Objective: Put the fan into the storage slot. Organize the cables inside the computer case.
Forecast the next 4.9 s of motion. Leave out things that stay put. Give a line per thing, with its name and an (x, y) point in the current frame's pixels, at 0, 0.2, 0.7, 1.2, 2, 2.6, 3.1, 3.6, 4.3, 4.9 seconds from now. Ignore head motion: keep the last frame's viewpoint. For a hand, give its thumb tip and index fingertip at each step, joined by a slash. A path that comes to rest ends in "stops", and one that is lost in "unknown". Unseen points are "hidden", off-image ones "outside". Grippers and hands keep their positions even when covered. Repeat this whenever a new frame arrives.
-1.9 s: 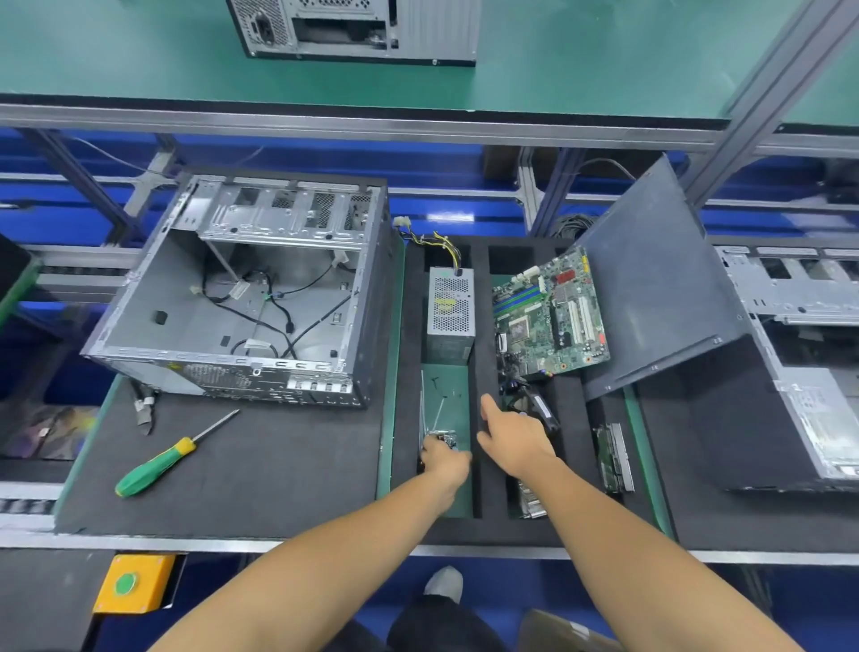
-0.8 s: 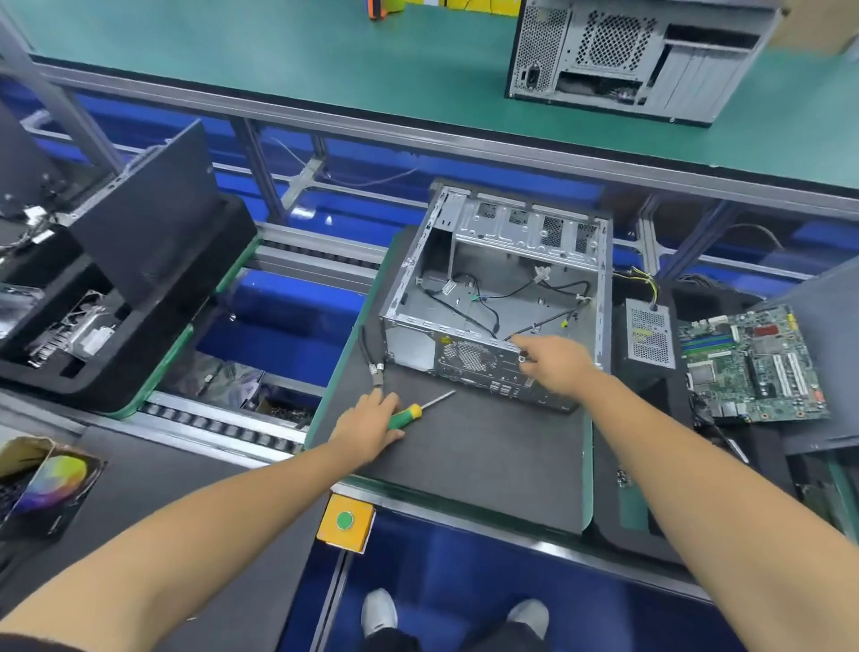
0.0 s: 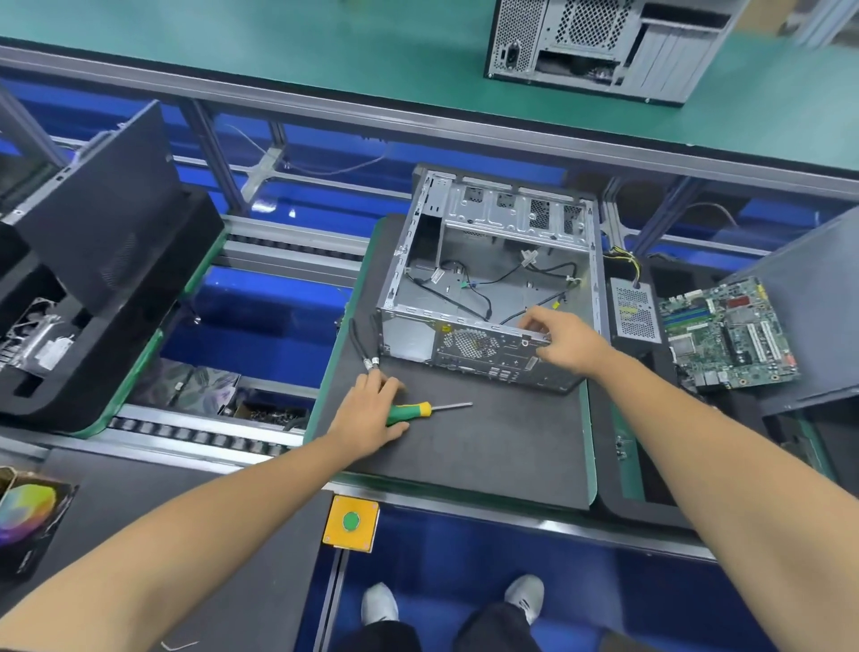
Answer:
green and yellow screwdriver: (419, 410) (415, 411) (415, 411) (415, 411) (416, 398) (442, 438) (460, 441) (460, 443) (459, 442) (465, 439)
black-handled cutting pliers: (365, 352) (365, 352) (360, 351) (367, 392) hidden hidden (446, 471) (447, 476) (446, 479) (456, 473)
left hand: (409, 423)/(400, 388) (392, 380)/(368, 364) (366, 377)/(338, 359) (360, 415)/(345, 399) (409, 419)/(399, 396) (439, 446)/(444, 419) (349, 540)/(343, 530) (335, 525)/(350, 510) (348, 498)/(373, 496) (468, 420)/(451, 426)
right hand: (543, 350)/(521, 336) (587, 323)/(578, 299) (595, 336)/(578, 313) (598, 343)/(577, 316) (587, 334)/(623, 312) (425, 415)/(417, 415) (439, 447)/(460, 437) (439, 455)/(460, 438) (438, 457)/(456, 438) (469, 425)/(465, 426)

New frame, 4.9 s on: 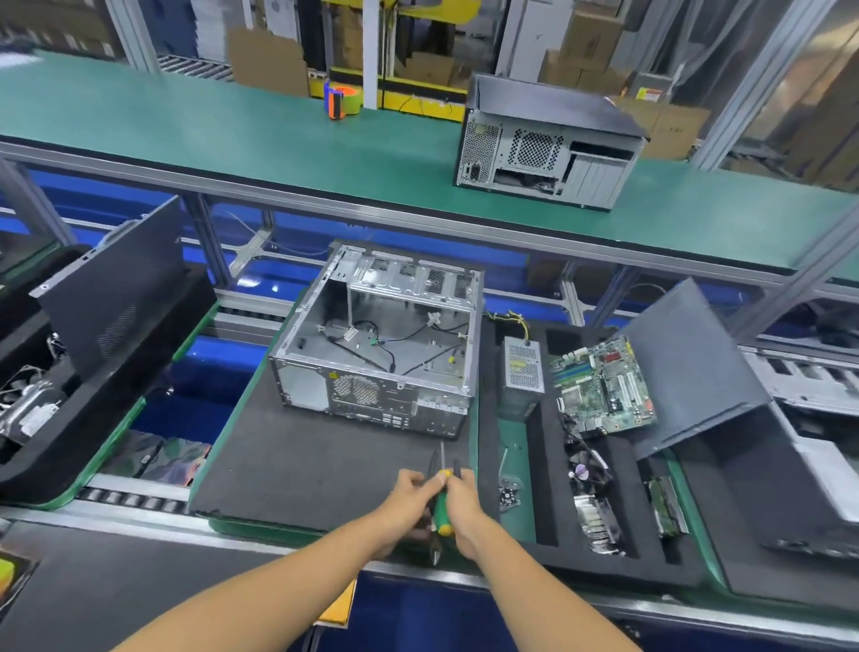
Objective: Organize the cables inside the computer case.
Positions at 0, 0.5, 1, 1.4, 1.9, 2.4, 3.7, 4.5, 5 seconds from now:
green and yellow screwdriver: (443, 495) (498, 487) (589, 408) (652, 398) (603, 450) (620, 527) (663, 493) (754, 384) (745, 388)
black-handled cutting pliers: (435, 531) (483, 524) (548, 445) (596, 386) (567, 451) (579, 534) (611, 512) (585, 504) (585, 504)
open computer case with power supply: (812, 437) (812, 437) (812, 437) (812, 437) (812, 437) (797, 427) (719, 396) (710, 395) (710, 395)
left hand: (445, 474)/(430, 482) (506, 445)/(490, 460) (605, 429)/(583, 410) (655, 420)/(637, 393) (614, 470)/(593, 452) (623, 550)/(631, 519) (622, 490)/(666, 467) (728, 366)/(715, 357) (660, 388)/(645, 372)
right hand: (446, 481)/(442, 483) (502, 444)/(479, 458) (619, 385)/(606, 386) (679, 407)/(673, 405) (670, 427)/(666, 411) (682, 469)/(671, 426) (678, 449)/(663, 406) (736, 405)/(744, 399) (752, 400)/(753, 393)

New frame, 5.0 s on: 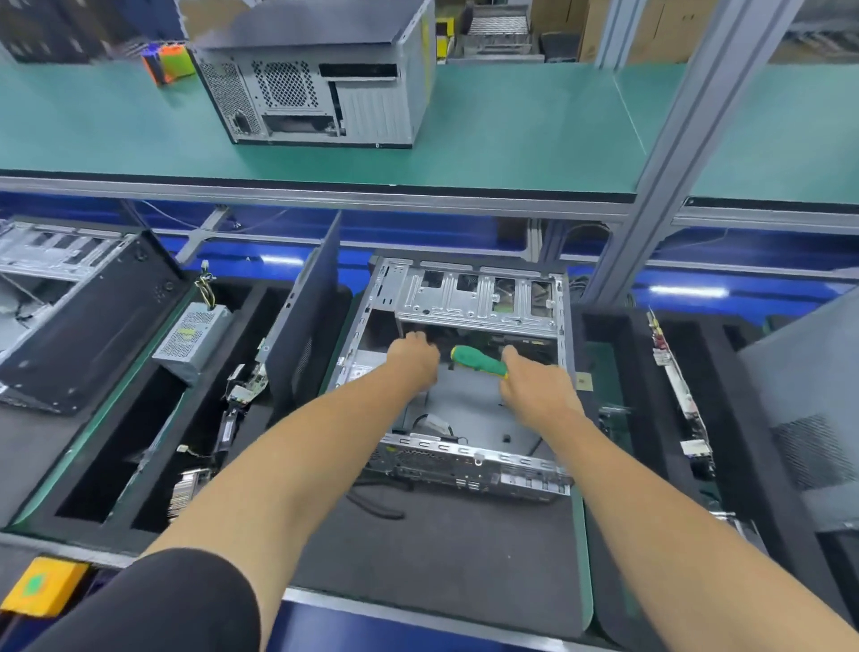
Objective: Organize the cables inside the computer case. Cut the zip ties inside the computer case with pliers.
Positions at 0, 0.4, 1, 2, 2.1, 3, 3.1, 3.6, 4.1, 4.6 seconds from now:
green and yellow screwdriver: (494, 366) (493, 382) (495, 385) (488, 401) (482, 401) (458, 437) stops
black-handled cutting pliers: (376, 500) (376, 500) (376, 500) (376, 500) (376, 500) (376, 500) (376, 500) (354, 512) (391, 507) (508, 371)
bundle of power cables: hidden hidden (473, 359) (449, 349) stops
left hand: (425, 366)/(423, 347) (439, 373)/(421, 354) (448, 371)/(448, 370) (432, 353)/(431, 334) (433, 353)/(431, 333) (426, 353)/(432, 329) (428, 354)/(431, 330) (428, 351)/(429, 330) (431, 349)/(426, 331) (424, 352)/(428, 329)
right hand: (517, 379)/(515, 370) (515, 392)/(507, 384) (510, 398)/(505, 393) (502, 401)/(503, 402) (494, 400)/(498, 401) (352, 464)/(348, 436) (362, 527)/(342, 502) (364, 531)/(360, 504) (380, 500)/(382, 496) (480, 362)/(482, 365)

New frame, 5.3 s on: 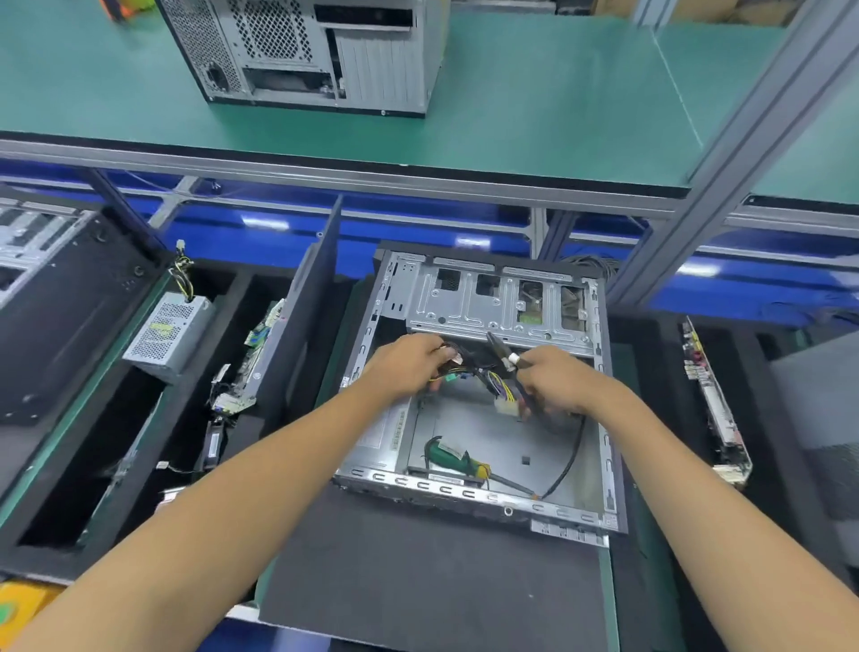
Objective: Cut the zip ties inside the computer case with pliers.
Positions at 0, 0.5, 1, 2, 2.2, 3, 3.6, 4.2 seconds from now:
black-handled cutting pliers: (515, 372) (528, 400) (504, 322) (493, 338) (485, 333) (534, 370) (537, 378) (541, 372)
left hand: (448, 349)/(434, 369) (460, 356)/(445, 376) (459, 354)/(453, 370) (469, 372)/(484, 381) (476, 363)/(485, 368) (481, 369)/(484, 374) (478, 372)/(483, 375) (479, 370)/(474, 379)
right hand: (527, 383)/(526, 387) (532, 399)/(530, 416) (505, 348)/(499, 355) (495, 357)/(488, 363) (494, 356)/(498, 362) (534, 370)/(526, 378) (535, 373)/(538, 384) (530, 363)/(541, 373)

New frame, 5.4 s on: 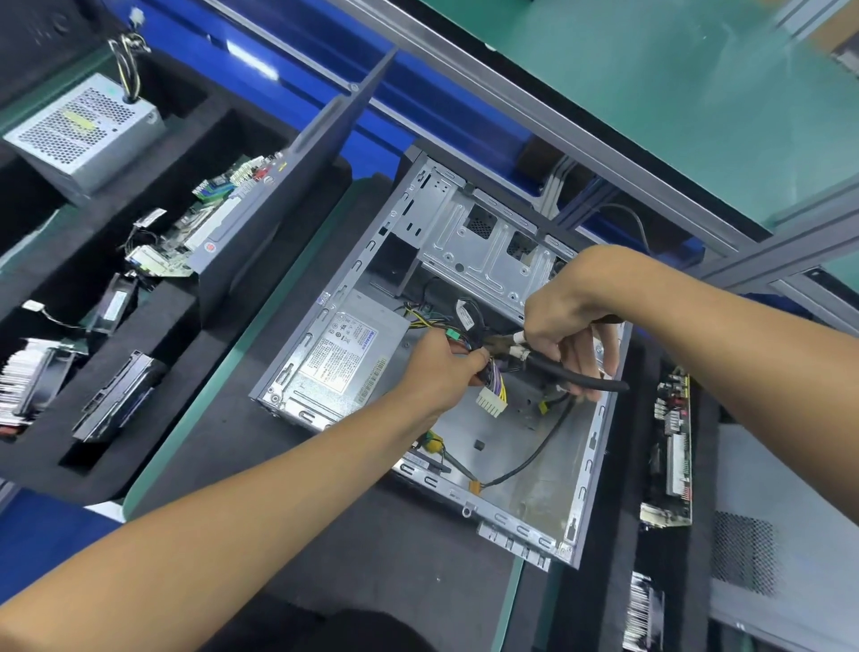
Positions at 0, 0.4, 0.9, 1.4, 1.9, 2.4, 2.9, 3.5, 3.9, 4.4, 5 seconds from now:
black-handled cutting pliers: (548, 360) (545, 356) (537, 368) (544, 361) (545, 373) (552, 339) (528, 321) (505, 324) (504, 326) (512, 327) (490, 324)
left hand: (480, 354)/(474, 355) (480, 358)/(476, 361) (477, 360)/(469, 358) (477, 359)/(472, 366) (484, 363)/(479, 357) (465, 348)/(458, 350) (465, 353)/(455, 339) (455, 322)/(464, 337) (451, 326)/(453, 335) (470, 339)/(477, 347) (460, 327)/(467, 335)
right hand: (559, 350)/(576, 378) (539, 351)/(565, 367) (533, 360)/(551, 381) (534, 361)/(545, 372) (542, 377)/(547, 391) (542, 336)/(563, 352) (539, 330)/(521, 336) (494, 336)/(499, 338) (501, 345)/(493, 342) (507, 340)/(496, 339) (500, 328)/(512, 326)

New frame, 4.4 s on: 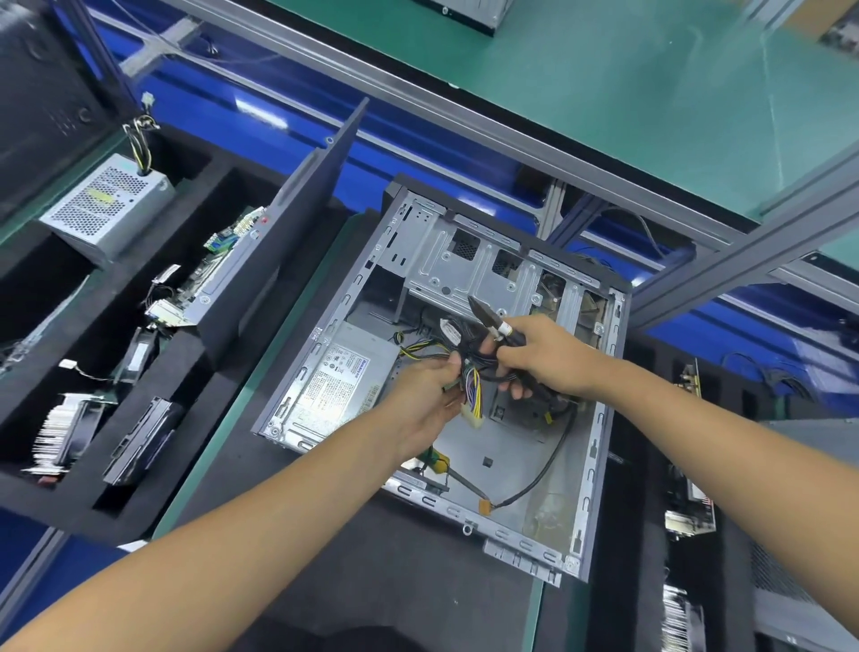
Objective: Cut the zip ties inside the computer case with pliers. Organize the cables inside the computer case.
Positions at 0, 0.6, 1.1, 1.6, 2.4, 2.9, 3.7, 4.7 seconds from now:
black-handled cutting pliers: (510, 341) (487, 342) (419, 358) (337, 376) (304, 497) stops
left hand: (462, 358)/(470, 365) (446, 349)/(455, 355) (364, 295)/(394, 332) (303, 408)/(282, 407) (272, 506)/(261, 502) (342, 582)/(332, 561) (359, 460)/(360, 444) (427, 452)/(423, 434)
right hand: (499, 356)/(487, 356) (487, 346)/(499, 342) (411, 369)/(395, 356) (312, 401)/(289, 391) (299, 555)/(294, 526) (351, 598)/(348, 610) (619, 513)/(614, 491) (543, 453)/(539, 445)

